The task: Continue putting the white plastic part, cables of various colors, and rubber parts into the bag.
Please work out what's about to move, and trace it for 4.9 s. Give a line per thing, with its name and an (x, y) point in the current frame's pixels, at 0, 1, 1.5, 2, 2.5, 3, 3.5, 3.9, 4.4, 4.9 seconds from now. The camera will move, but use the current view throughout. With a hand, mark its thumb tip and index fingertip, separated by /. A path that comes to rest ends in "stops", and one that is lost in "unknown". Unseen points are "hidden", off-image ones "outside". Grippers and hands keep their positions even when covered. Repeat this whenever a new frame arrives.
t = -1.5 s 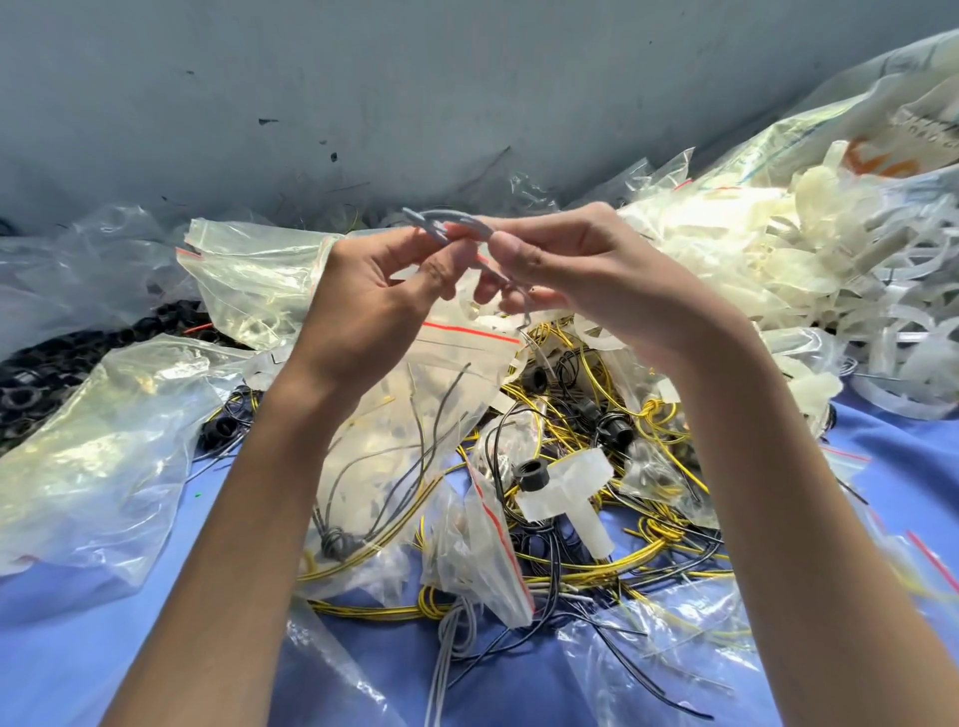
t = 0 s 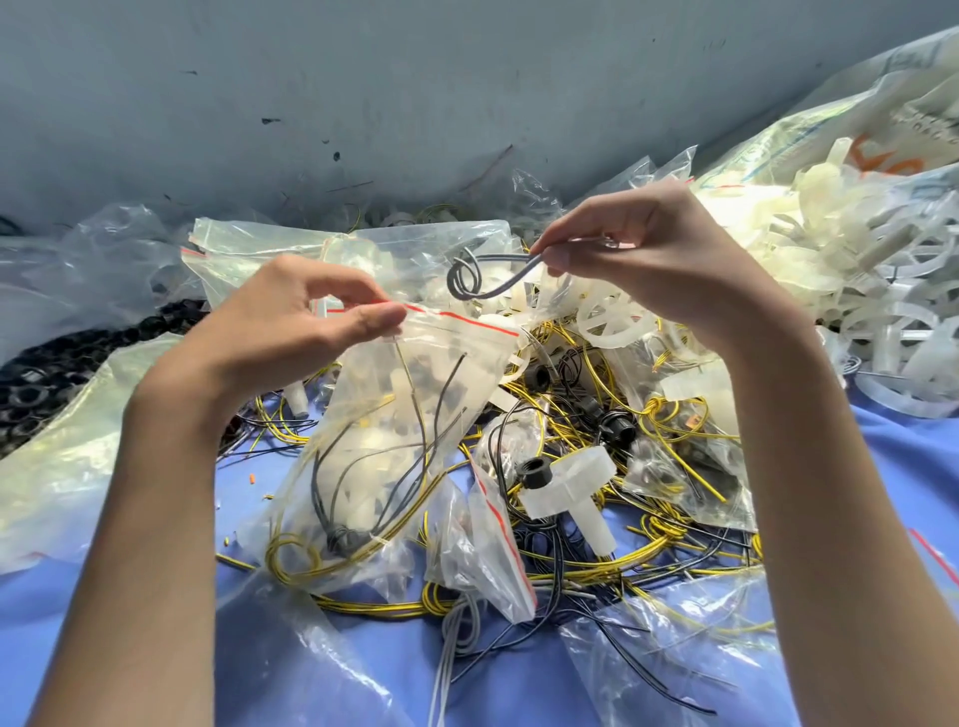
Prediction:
large clear zip bag with red seal: (382, 442) (418, 445) (367, 412) (318, 426) (347, 465) (319, 484) (319, 484) (368, 466) (374, 442) (424, 389)
coiled gray cable: (491, 274) (398, 504) (366, 486) (275, 501) (312, 503) (261, 512) (282, 508) (299, 505) (321, 502) (421, 471)
small zip bag of dark accessories: (509, 442) (509, 442) (509, 442) (509, 442) (509, 442) (514, 438) (533, 377) (534, 332) (588, 291) (585, 359)
left hand: (413, 309)/(406, 332) (522, 267)/(493, 315) (300, 171)/(343, 232) (354, 223)/(360, 278) (426, 351)/(447, 337) (507, 436)/(473, 444) (532, 337)/(524, 359) (501, 353)/(500, 355) (462, 336)/(444, 336) (475, 216)/(443, 223)
right hand: (542, 265)/(529, 248) (422, 401)/(412, 404) (537, 271)/(526, 290) (517, 327)/(504, 331) (513, 398)/(489, 388) (521, 401)/(536, 422) (530, 405)/(495, 318) (534, 335)/(512, 278) (566, 209)/(580, 241) (483, 349)/(488, 319)

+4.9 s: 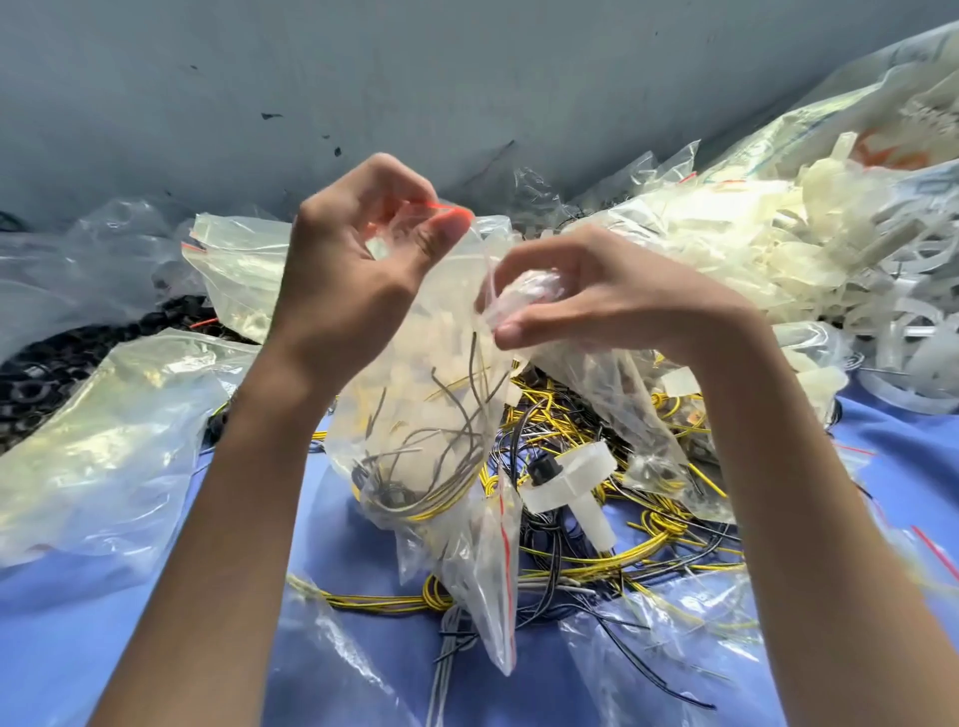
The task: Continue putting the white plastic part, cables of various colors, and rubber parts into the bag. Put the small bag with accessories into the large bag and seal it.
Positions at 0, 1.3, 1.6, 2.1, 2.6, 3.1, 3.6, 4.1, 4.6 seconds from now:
large clear zip bag with red seal: (423, 382) (456, 381) (441, 357) (389, 435) (401, 447) stops
coiled gray cable: (420, 465) (433, 456) (401, 434) (336, 489) hidden hidden hidden hidden hidden
small zip bag of dark accessories: (584, 352) (619, 359) (606, 359) (574, 323) (519, 273) (507, 266) (500, 250) (488, 243) (507, 273)
left hand: (475, 209)/(442, 216) (461, 310)/(428, 355) (426, 290)/(405, 324) (417, 359)/(404, 347) (500, 275)/(510, 303) (490, 272)/(468, 227) (440, 242)/(470, 206) (477, 224)/(442, 184) (472, 231)/(470, 251)
right hand: (482, 343)/(488, 313) (552, 283)/(576, 316) (526, 288)/(556, 323) (531, 226)/(539, 268) (522, 184)/(531, 173) (531, 238)/(565, 157) (568, 197)/(573, 95) (523, 242)/(501, 167) (523, 240)/(526, 226)

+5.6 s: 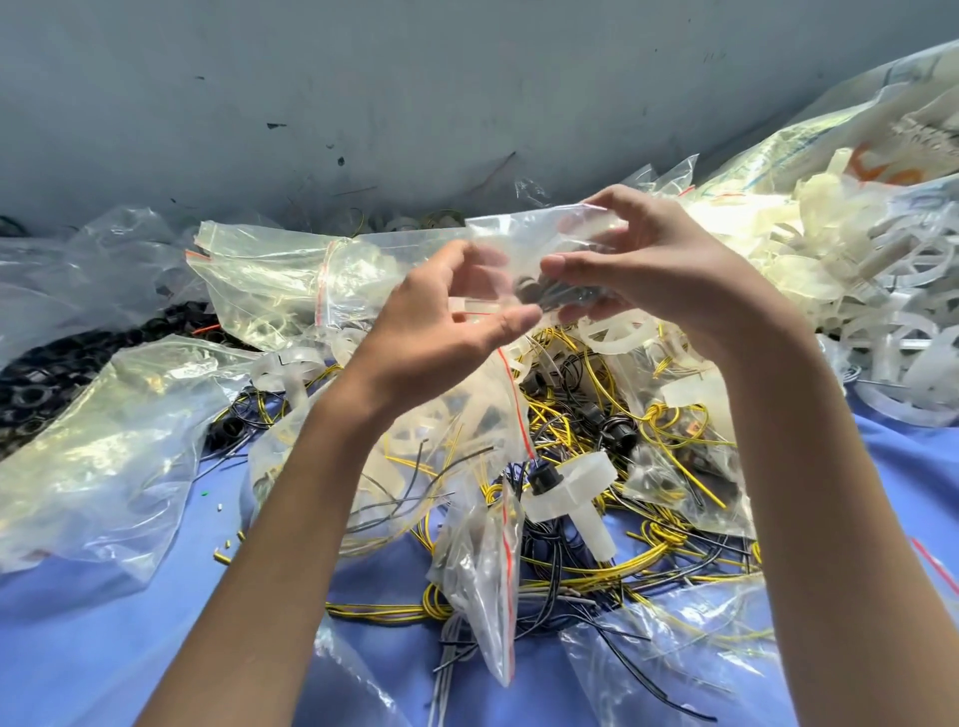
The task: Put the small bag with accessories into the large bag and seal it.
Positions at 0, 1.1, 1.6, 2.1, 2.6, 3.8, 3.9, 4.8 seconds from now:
large clear zip bag with red seal: (405, 450) (408, 452) (412, 447) (412, 412) (451, 375) (458, 385) (458, 383) (449, 366)
coiled gray cable: hidden (368, 505) (375, 509) (367, 501) (444, 473) (444, 483) (441, 481) hidden
small zip bag of dark accessories: (539, 262) (499, 328) (472, 395) (442, 427) (474, 382) (487, 394) (487, 395) (475, 387)
left hand: (545, 311)/(512, 263) (474, 317)/(492, 325) (468, 316)/(479, 322) (404, 268)/(401, 273) (408, 242)/(426, 246) (432, 294)/(447, 296) (427, 297)/(445, 306) (369, 225)/(373, 246)
right hand: (537, 263)/(552, 225) (480, 313)/(486, 300) (474, 390)/(451, 378) (472, 269)/(449, 367) (500, 258)/(499, 259) (493, 245)/(499, 286) (489, 247)/(496, 287) (537, 227)/(540, 223)

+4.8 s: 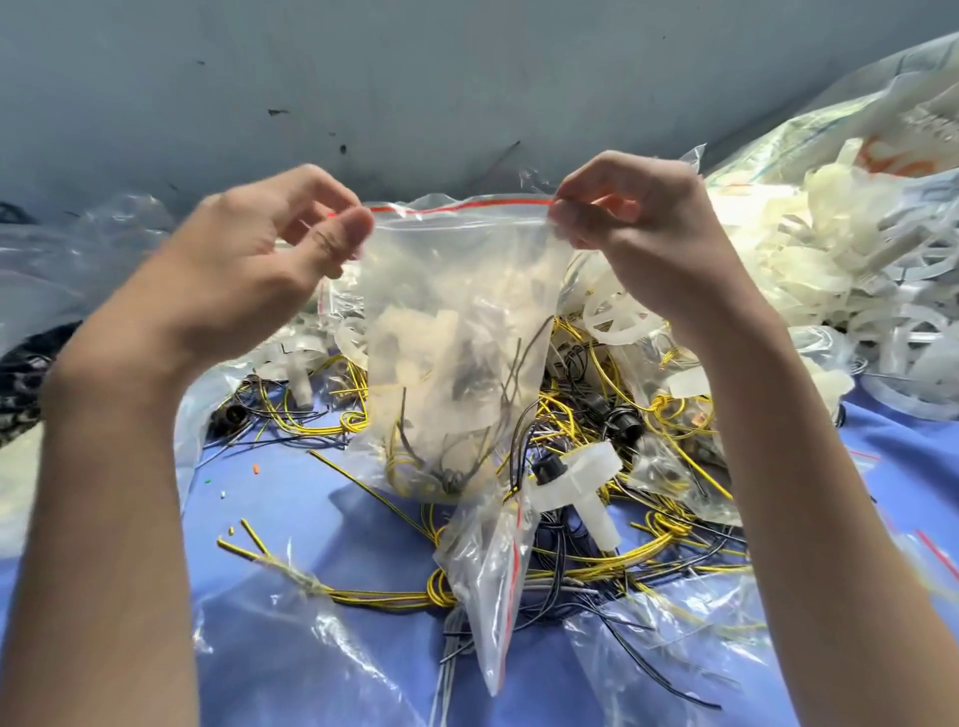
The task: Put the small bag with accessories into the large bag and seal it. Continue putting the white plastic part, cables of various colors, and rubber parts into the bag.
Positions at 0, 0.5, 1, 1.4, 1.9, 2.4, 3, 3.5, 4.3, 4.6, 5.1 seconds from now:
large clear zip bag with red seal: (457, 352) (385, 348) (246, 369) (372, 404) (385, 420) (376, 421) (391, 441) (394, 428) (378, 420) (381, 421) (404, 360)
small zip bag of dark accessories: (482, 375) (418, 392) hidden hidden hidden hidden hidden hidden hidden hidden hidden
black rubber grommet: (548, 468) (548, 468) (548, 468) (548, 468) (548, 468) (545, 472) (514, 330) (525, 341) (425, 434) (428, 442) (422, 400)
left hand: (377, 208)/(381, 230) (307, 124)/(320, 170) (273, 124)/(253, 184) (464, 270)/(447, 301) (462, 287)/(427, 328) (457, 277)/(407, 330) (489, 387)/(502, 401) (518, 356)/(512, 351) (462, 364)/(469, 294) (445, 344)/(447, 336) (390, 215)/(375, 200)
right hand: (546, 214)/(550, 209) (526, 251)/(526, 253) (517, 286)/(520, 296) (511, 332)/(509, 334) (556, 437)/(550, 422) (519, 477)/(518, 451) (496, 308)/(492, 319) (492, 327)/(503, 326) (485, 386)/(473, 366) (506, 388)/(481, 364) (505, 255)/(506, 258)

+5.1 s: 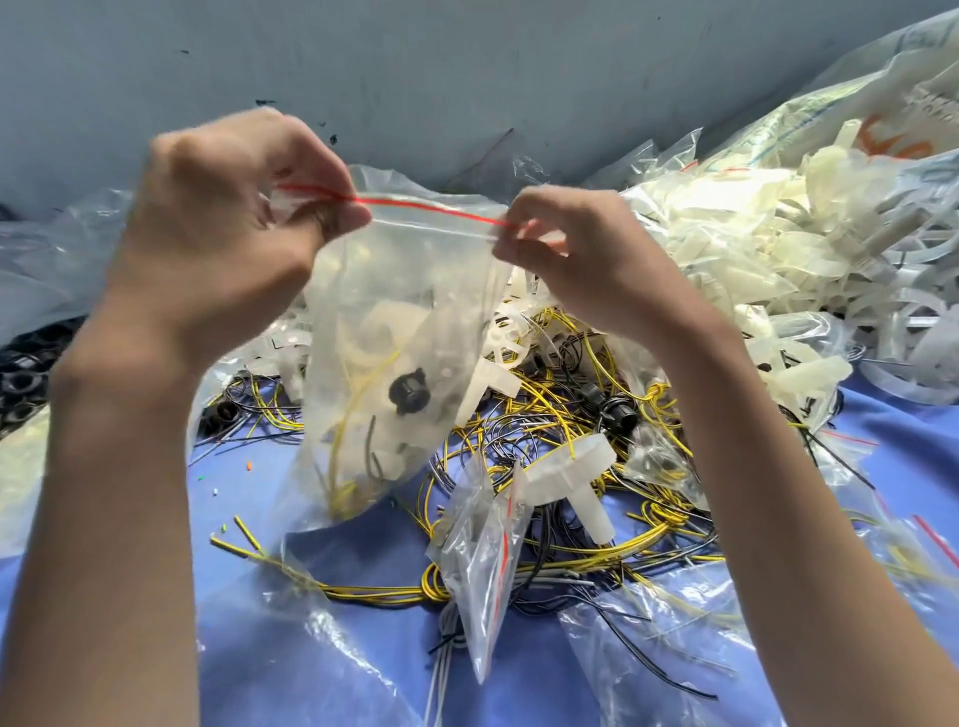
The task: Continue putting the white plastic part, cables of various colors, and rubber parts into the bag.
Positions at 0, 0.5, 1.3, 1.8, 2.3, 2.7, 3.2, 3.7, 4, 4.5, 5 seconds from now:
large clear zip bag with red seal: (393, 352) (427, 339) (433, 337) (452, 328) (463, 333) (462, 335) (463, 335) (471, 341) stops
small zip bag of dark accessories: hidden (485, 384) (489, 378) (517, 369) (524, 373) (520, 375) (522, 376) (531, 379) stops
black rubber grommet: (409, 393) (441, 385) (438, 380) (469, 376) (478, 380) (476, 381) (475, 380) (487, 384) stops
left hand: (373, 202)/(358, 188) (364, 195)/(352, 194) (329, 215)/(306, 196) (336, 207)/(304, 184) (357, 219)/(321, 198) (350, 215)/(320, 190) (345, 213)/(325, 195) (381, 220)/(346, 201) (398, 217)/(376, 198) (371, 215)/(356, 198) (384, 218)/(367, 188)
right hand: (495, 243)/(497, 246) (508, 211)/(519, 193) (538, 218)/(538, 209) (553, 193)/(557, 192) (558, 206)/(570, 202) (562, 208)/(569, 204) (568, 211)/(576, 207) (575, 222)/(577, 220) (560, 221)/(560, 219) (567, 219)/(569, 224) (551, 230)/(555, 221)

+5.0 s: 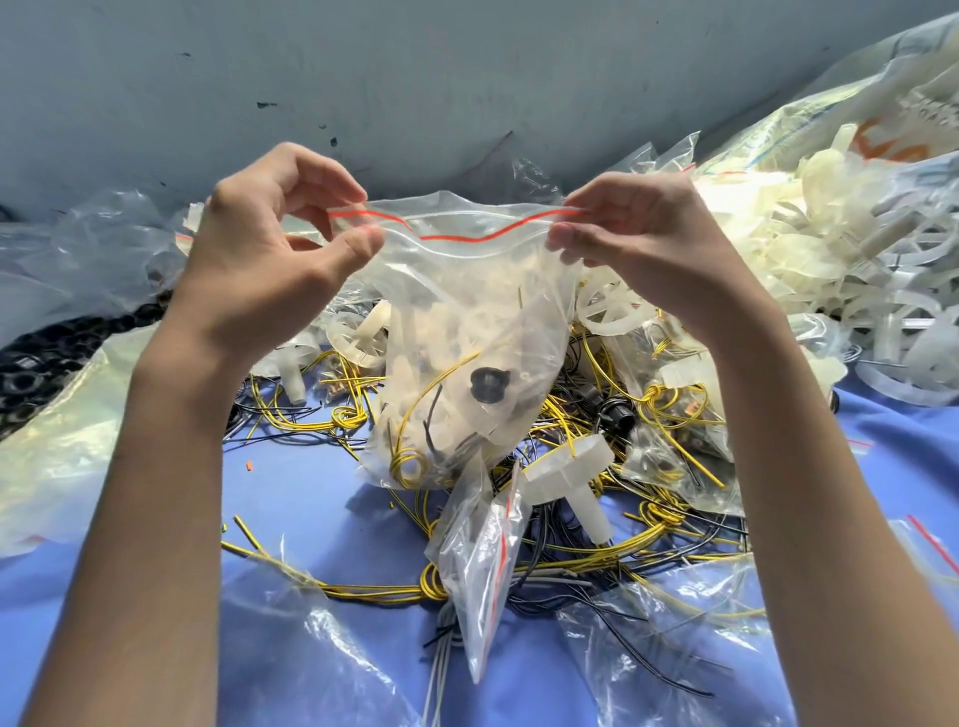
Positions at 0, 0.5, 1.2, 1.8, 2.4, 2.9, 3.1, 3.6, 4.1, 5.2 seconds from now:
large clear zip bag with red seal: (469, 345) (470, 342) (469, 346) (473, 349) (478, 353) stops
left hand: (384, 220)/(367, 191) (391, 211)/(368, 192) (417, 220)/(388, 187) (422, 225)/(385, 189) (460, 238)/(435, 192) (458, 242)/(455, 234) (468, 247)/(468, 243) (471, 242)/(481, 234) (457, 233)/(458, 234) (462, 264)/(472, 252)
right hand: (549, 233)/(553, 223) (562, 227)/(558, 221) (545, 238)/(540, 238) (525, 243)/(525, 225) (530, 240)/(529, 234) (506, 246)/(506, 239) (498, 247)/(500, 246) (473, 254)/(470, 247) (478, 233)/(481, 235) (470, 251)/(461, 252)

